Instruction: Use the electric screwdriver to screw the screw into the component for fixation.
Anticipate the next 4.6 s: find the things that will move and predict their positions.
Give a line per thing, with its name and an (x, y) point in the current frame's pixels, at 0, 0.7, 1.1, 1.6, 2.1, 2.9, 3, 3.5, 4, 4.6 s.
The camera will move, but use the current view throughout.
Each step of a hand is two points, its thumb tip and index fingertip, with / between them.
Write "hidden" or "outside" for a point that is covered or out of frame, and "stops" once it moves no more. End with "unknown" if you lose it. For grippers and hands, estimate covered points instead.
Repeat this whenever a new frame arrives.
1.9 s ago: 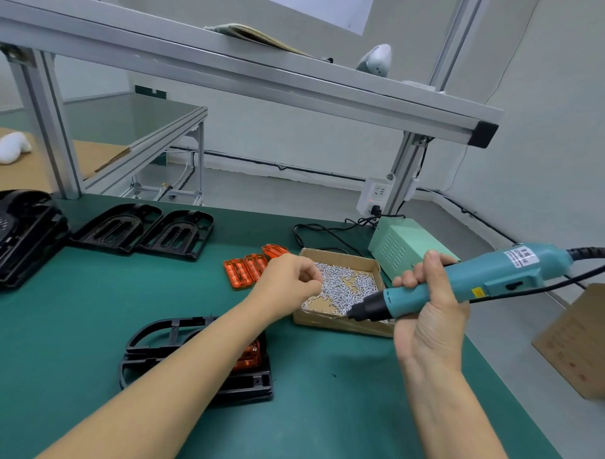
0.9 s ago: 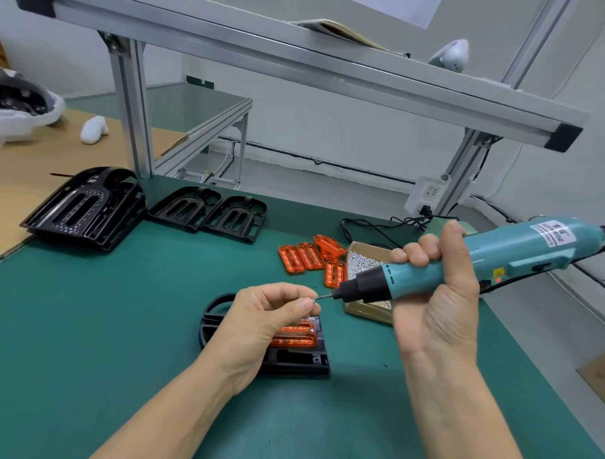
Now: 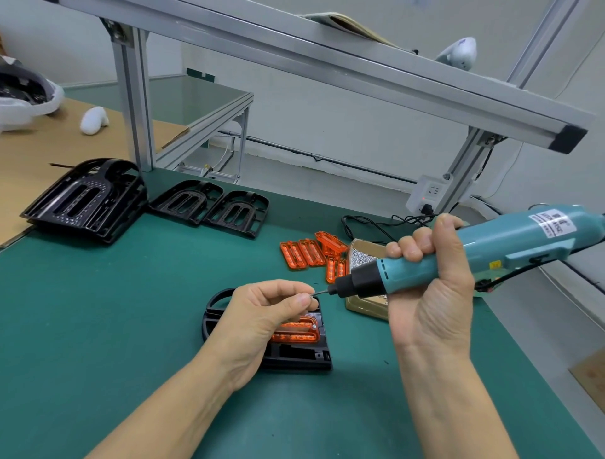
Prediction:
teal electric screwdriver: (473, 250) (465, 256) (453, 260) (435, 253) (366, 230) (351, 223) (363, 223) (402, 224) (436, 231) (433, 228)
small silver screw: (313, 295) (307, 294) (305, 295) (295, 298) (271, 319) (272, 316) (275, 313) (281, 301) (283, 282) (281, 281)
left hand: (310, 302)/(317, 293) (309, 299)/(313, 289) (303, 299)/(308, 293) (281, 299)/(279, 256) (281, 361)/(275, 277) (281, 360)/(275, 276) (285, 357)/(277, 279) (287, 303)/(293, 292) (278, 288)/(290, 277) (279, 292)/(288, 280)
right hand: (433, 215)/(445, 223) (423, 223)/(435, 228) (413, 227)/(425, 233) (396, 225)/(409, 227) (318, 224)/(332, 219) (304, 224)/(317, 217) (316, 220)/(329, 216) (356, 207)/(369, 208) (402, 199)/(415, 206) (400, 197)/(414, 203)

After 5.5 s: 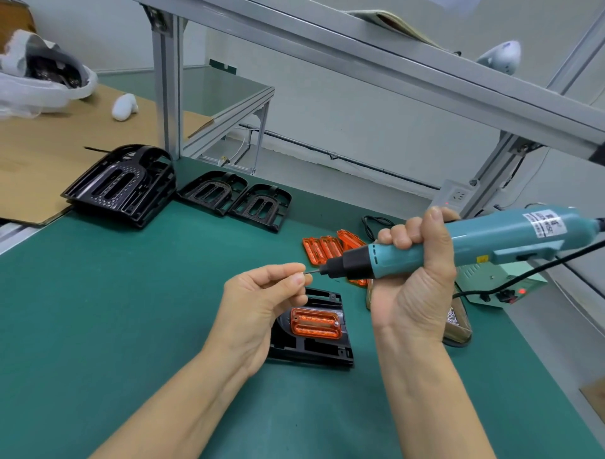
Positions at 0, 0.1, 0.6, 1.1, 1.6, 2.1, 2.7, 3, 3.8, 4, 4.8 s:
teal electric screwdriver: (463, 242) (458, 242) (463, 239) (404, 234) (384, 233) (347, 216) (308, 212) (342, 217) (364, 229) (382, 192) (523, 345)
small silver screw: (305, 274) (304, 273) (306, 274) (302, 309) (296, 315) (294, 314) hidden hidden hidden hidden hidden
left hand: (303, 283)/(308, 273) (302, 282)/(308, 273) (300, 294)/(297, 256) (298, 364)/(295, 267) (297, 362)/(295, 268) (296, 361)/(294, 266) (296, 364)/(289, 275) (296, 365)/(292, 274) (295, 366)/(290, 274) (298, 366)/(296, 281) (298, 370)/(298, 281)
right hand: (420, 207)/(437, 213) (419, 209)/(435, 214) (423, 205)/(439, 212) (360, 225)/(376, 219) (343, 227)/(355, 219) (311, 224)/(320, 211) (273, 238)/(279, 219) (304, 228)/(319, 210) (322, 229)/(335, 219) (335, 199)/(350, 189) (488, 312)/(505, 326)

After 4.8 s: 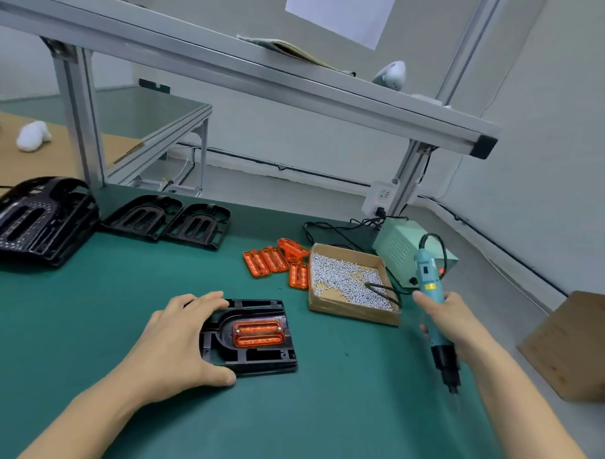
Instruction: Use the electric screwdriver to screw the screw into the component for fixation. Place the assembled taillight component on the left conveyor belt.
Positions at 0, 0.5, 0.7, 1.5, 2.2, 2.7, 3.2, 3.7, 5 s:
teal electric screwdriver: (436, 317) (430, 337) (434, 349) (417, 338) (410, 333) (404, 328) (404, 328) (404, 328) hidden
black bracket with fitted orange reflector: (239, 336) (240, 336) (240, 337) (241, 333) (236, 333) (238, 332) (226, 307) (172, 279) outside
left hand: (237, 382)/(235, 295) (236, 384)/(236, 296) (237, 383)/(235, 296) (238, 374)/(235, 288) (227, 372)/(233, 286) (215, 371)/(237, 284) (194, 314)/(166, 245) (159, 288)/(164, 260) outside
right hand: (412, 293)/(428, 303) (407, 310)/(433, 316) (409, 322)/(429, 334) (390, 314)/(410, 324) (378, 294)/(399, 292) (237, 371)/(249, 274) (226, 355)/(247, 257) (151, 335)/(205, 239) outside

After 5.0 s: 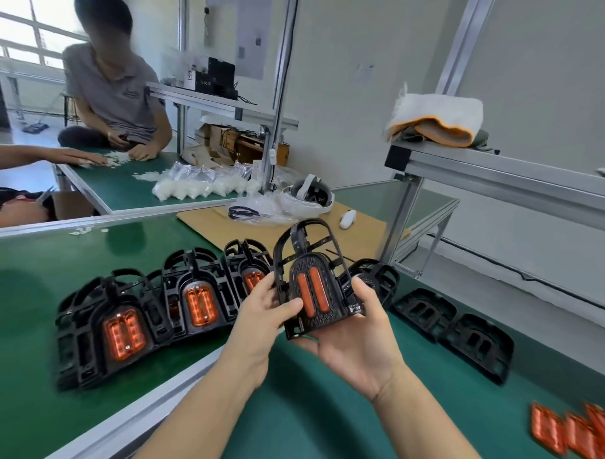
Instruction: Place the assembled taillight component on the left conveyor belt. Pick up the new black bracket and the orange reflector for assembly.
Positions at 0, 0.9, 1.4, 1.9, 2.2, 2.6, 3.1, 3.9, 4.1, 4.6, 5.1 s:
black bracket with fitted orange reflector: (314, 280) (255, 260) (252, 271) (252, 271) (252, 271) stops
black plastic bracket: (477, 345) (477, 345) (477, 345) (477, 345) (477, 345) (477, 345) (477, 345) (479, 340) (482, 343) (552, 378) outside
left hand: (303, 302)/(295, 268) (236, 263)/(224, 233) (245, 274)/(251, 254) (254, 282)/(256, 268) (264, 281)/(265, 265) (327, 309)/(331, 291) (408, 366)/(411, 347) (407, 371)/(410, 356) (407, 372)/(410, 355) (450, 377)/(445, 358) (489, 429)/(490, 399)
right hand: (343, 276)/(295, 281) (234, 278)/(254, 256) (240, 293)/(259, 259) (247, 299)/(262, 261) (258, 304)/(271, 264) (352, 312)/(353, 282) (472, 361)/(471, 336) (490, 373)/(471, 345) (489, 365)/(471, 334) outside outside

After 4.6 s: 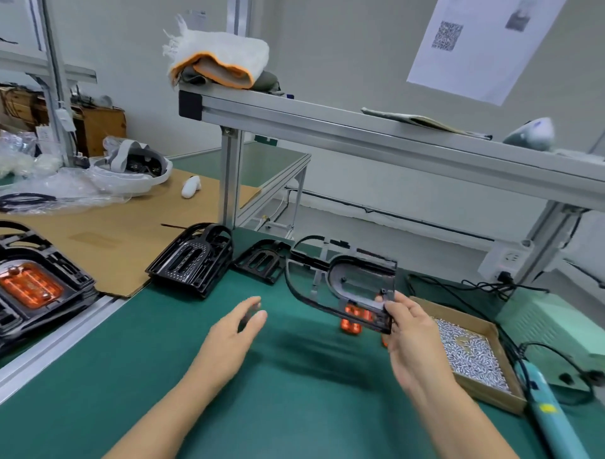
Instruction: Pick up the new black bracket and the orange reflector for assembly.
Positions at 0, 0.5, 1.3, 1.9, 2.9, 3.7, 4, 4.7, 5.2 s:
black plastic bracket: (342, 282) (348, 372) (350, 403) (353, 412) (353, 412) (353, 412) (353, 412) (357, 406) (358, 406)
orange reflector: (352, 319) (352, 319) (351, 313) (376, 335) (395, 378) (398, 368) (396, 371) (382, 395) (372, 401)
left hand: (267, 312)/(266, 296) (303, 341)/(304, 317) (315, 351)/(312, 332) (336, 338)/(340, 318) (385, 348)/(396, 347) (371, 353)/(385, 350) (364, 353)/(375, 347) (339, 371)/(348, 348) (343, 374)/(362, 367)
right hand: (383, 304)/(386, 293) (390, 395)/(396, 369) (336, 310)/(361, 310) (376, 357)/(379, 331) (394, 359)/(395, 379) (400, 389)/(404, 348) (397, 395)/(399, 351) (382, 417)/(383, 380) (370, 411)/(374, 377)

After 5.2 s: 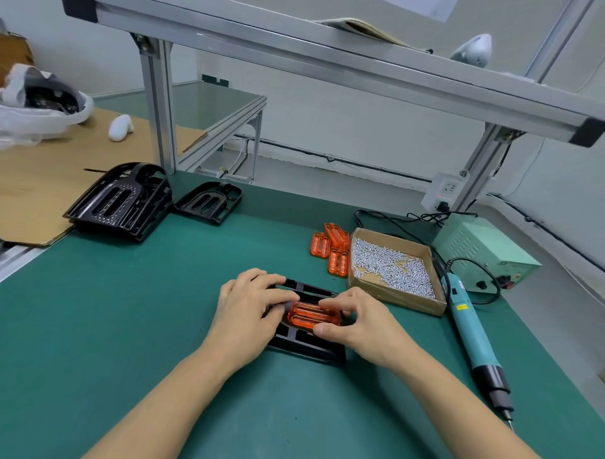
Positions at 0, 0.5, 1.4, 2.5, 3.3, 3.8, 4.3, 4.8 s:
orange reflector: (314, 317) (314, 319) (320, 296) (319, 321) (316, 325) (318, 324) (327, 271) (344, 262)
left hand: (285, 297)/(302, 288) (287, 303)/(302, 305) (312, 291)/(327, 285) (292, 296)/(306, 294) (305, 311)/(311, 302) (305, 310)/(307, 299) (319, 275)/(343, 263) (330, 286)/(332, 240)
right hand: (310, 325)/(316, 297) (325, 322)/(322, 293) (340, 279)/(341, 266) (324, 307)/(320, 309) (331, 336)/(326, 311) (325, 316)/(331, 320) (330, 271)/(330, 263) (369, 266)/(365, 245)

